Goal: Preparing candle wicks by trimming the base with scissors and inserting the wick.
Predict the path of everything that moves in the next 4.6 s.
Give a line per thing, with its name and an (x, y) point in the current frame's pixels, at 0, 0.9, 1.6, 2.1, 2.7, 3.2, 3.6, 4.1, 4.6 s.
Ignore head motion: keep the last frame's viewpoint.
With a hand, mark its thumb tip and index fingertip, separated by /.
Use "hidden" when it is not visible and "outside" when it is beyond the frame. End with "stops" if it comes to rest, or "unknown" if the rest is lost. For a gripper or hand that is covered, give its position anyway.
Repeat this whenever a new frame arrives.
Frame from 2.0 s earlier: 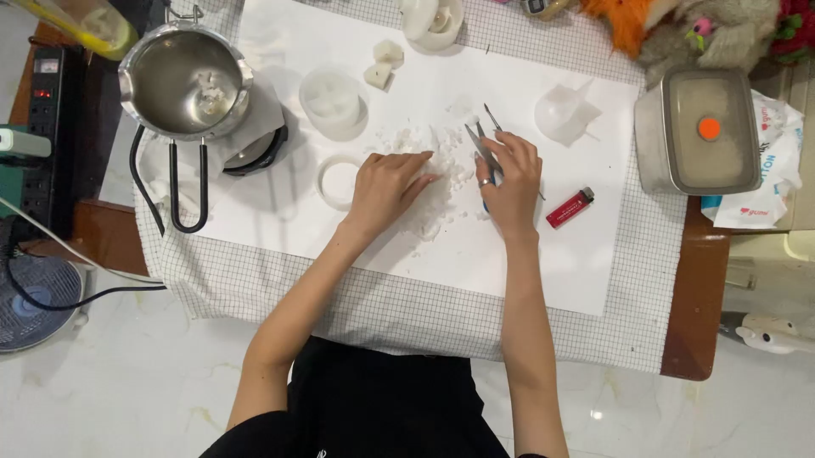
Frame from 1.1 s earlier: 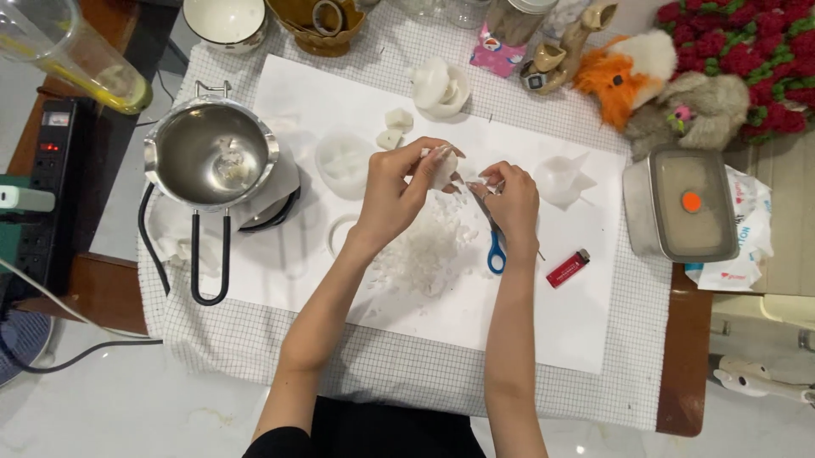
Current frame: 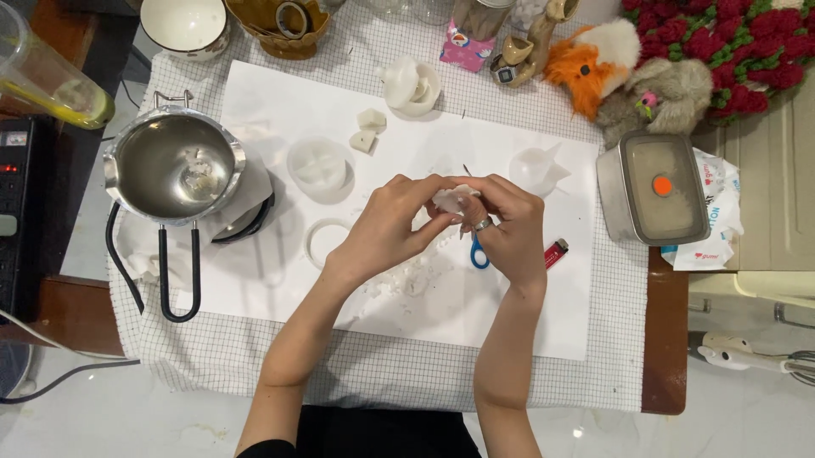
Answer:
large white wax chunk: (455, 200) (444, 187) (440, 193) (463, 236) (466, 225) (471, 271) (491, 241) (469, 228) (468, 232)
left hand: (454, 217)/(463, 190) (436, 189)/(422, 218) (423, 183)/(424, 217) (450, 218)/(432, 267) (471, 236)/(445, 245) (480, 296)/(437, 292) (481, 261)/(478, 256) (448, 238)/(466, 236) (445, 244)/(467, 233)
right hand: (459, 194)/(450, 187) (475, 205)/(449, 188) (471, 191)/(458, 211) (492, 238)/(482, 252) (491, 214)/(483, 250) (488, 271)/(476, 266) (525, 218)/(500, 229) (470, 238)/(487, 242) (477, 252)/(477, 241)

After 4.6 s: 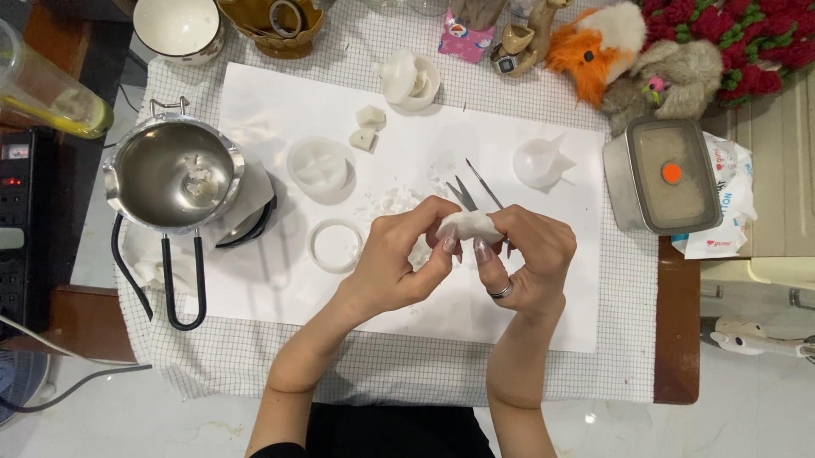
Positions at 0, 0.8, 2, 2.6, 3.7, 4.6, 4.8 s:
large white wax chunk: (469, 226) (471, 212) (473, 244) (440, 223) (450, 213) (488, 216) (471, 225)
left hand: (446, 240)/(467, 227) (460, 228)/(470, 215) (459, 234)/(444, 260) (422, 199)/(432, 243) (452, 213)/(432, 246) (477, 258)/(459, 223) (484, 256)/(471, 195)
right hand: (479, 247)/(479, 235) (477, 228)/(488, 238) (481, 245)/(492, 266) (522, 254)/(484, 287) (461, 253)/(451, 206) (488, 219)/(495, 233) (474, 215)/(488, 242)

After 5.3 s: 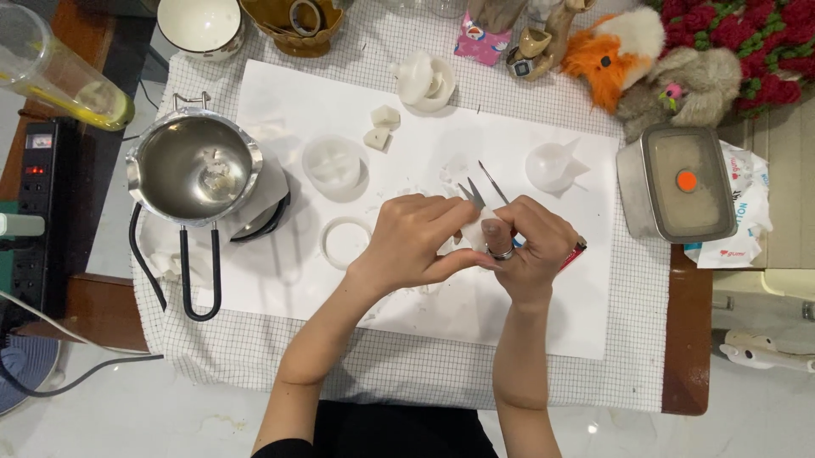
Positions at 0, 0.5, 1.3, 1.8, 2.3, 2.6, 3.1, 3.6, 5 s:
large white wax chunk: (478, 233) (487, 221) (493, 234) (445, 208) (474, 203) (469, 200) (458, 222) (479, 236) (483, 238)
left hand: (495, 264)/(468, 227) (489, 237)/(482, 244) (481, 233)/(471, 266) (433, 208)/(434, 251) (465, 202)/(453, 247) (464, 190)/(450, 225) (462, 199)/(446, 238) (482, 252)/(468, 232) (490, 248)/(468, 247)
right hand: (479, 225)/(494, 238) (536, 256)/(493, 174) (528, 227)/(474, 234) (512, 200)/(493, 208) (465, 222)/(463, 190) (447, 223)/(467, 214) (454, 237)/(466, 229) (492, 232)/(485, 253) (490, 229)/(486, 266)

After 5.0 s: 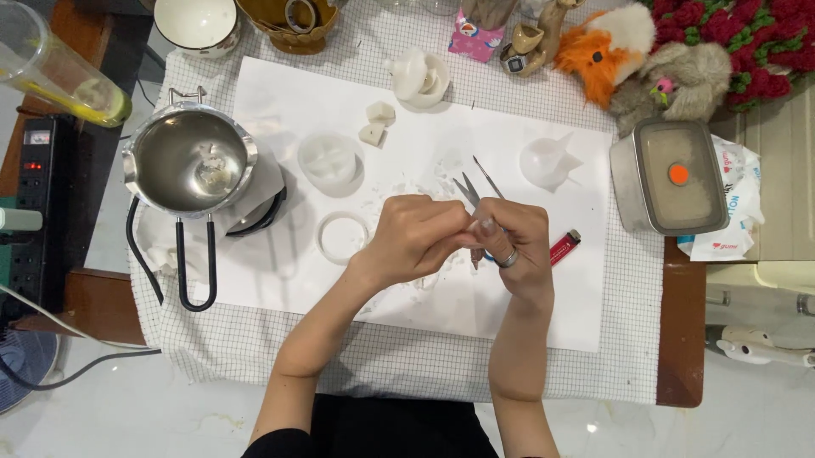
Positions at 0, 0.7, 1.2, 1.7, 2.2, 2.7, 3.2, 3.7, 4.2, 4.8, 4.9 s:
large white wax chunk: (472, 228) (437, 235) (462, 236) (467, 239) hidden hidden hidden hidden hidden hidden hidden
left hand: (479, 238)/(458, 238) (436, 226)/(443, 252) (476, 236)/(459, 244) (466, 232)/(451, 273) (467, 241)/(464, 243) (469, 221)/(455, 260) (444, 195)/(442, 239) (465, 215)/(449, 246) (460, 219)/(456, 259) (478, 228)/(469, 245) (474, 229)/(470, 253)
right hand: (479, 219)/(476, 256) (517, 232)/(503, 267) (475, 227)/(468, 264) (465, 257)/(472, 259) (524, 256)/(494, 267) (445, 257)/(466, 241) (466, 262)/(475, 259) (459, 259)/(471, 221) (520, 234)/(495, 246) (483, 211)/(475, 249) (477, 216)/(478, 253)

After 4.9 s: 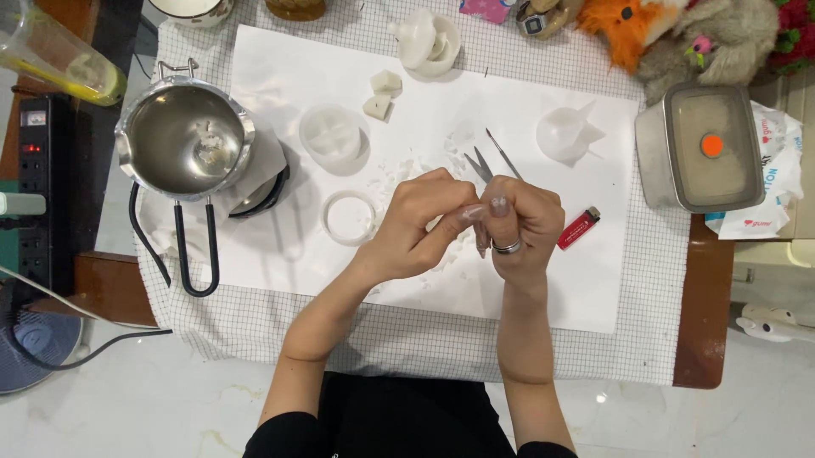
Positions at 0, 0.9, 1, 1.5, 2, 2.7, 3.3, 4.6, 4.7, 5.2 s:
small white wax chunk: hidden hidden hidden hidden hidden (446, 186) (465, 166) (468, 195) (467, 196) (457, 193)
left hand: (482, 210)/(478, 236) (448, 182)/(446, 191) (442, 177)/(440, 191) (472, 209)/(442, 216) (423, 151)/(418, 164) (387, 130)/(377, 139) (478, 175)/(457, 180) (472, 179)/(455, 219) (469, 180)/(453, 217) (460, 166)/(444, 204)
right hand: (485, 196)/(486, 235) (417, 205)/(434, 203) (414, 200)/(435, 199) (464, 189)/(460, 199) (429, 202)/(446, 195) (450, 195)/(443, 182) (470, 179)/(471, 155) (474, 187)/(485, 213) (474, 186)/(489, 213) (450, 201)/(468, 203)

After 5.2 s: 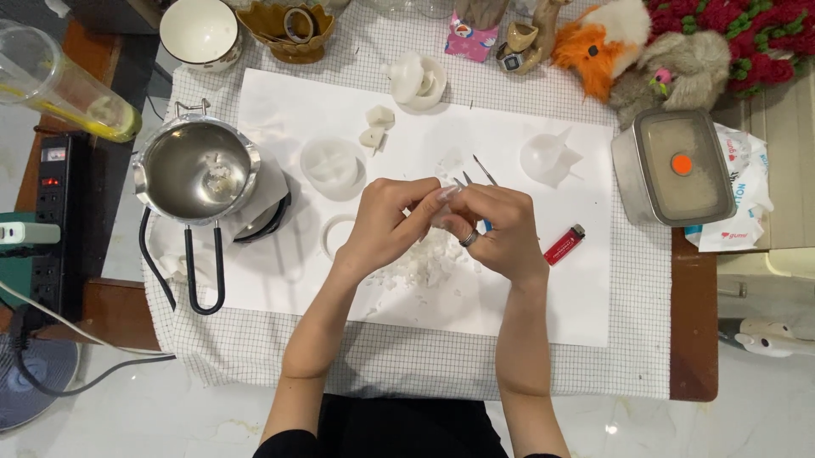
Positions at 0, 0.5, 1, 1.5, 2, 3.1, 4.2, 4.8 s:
small white wax chunk: (443, 211) (452, 208) (450, 233) (444, 217) (456, 212) (425, 214) (378, 185) hidden
left hand: (444, 187)/(431, 222) (447, 196)/(447, 234) (447, 212)/(427, 256) (436, 200)/(423, 249) (449, 200)/(441, 241) (420, 206)/(418, 247) (368, 174)/(380, 228) (456, 228)/(438, 273)
right hand: (436, 218)/(454, 220) (453, 208)/(462, 230) (467, 236)/(469, 253) (437, 253)/(455, 213) (439, 229)/(461, 221) (451, 237)/(445, 207) (446, 217)/(437, 221) (433, 265)/(448, 241)

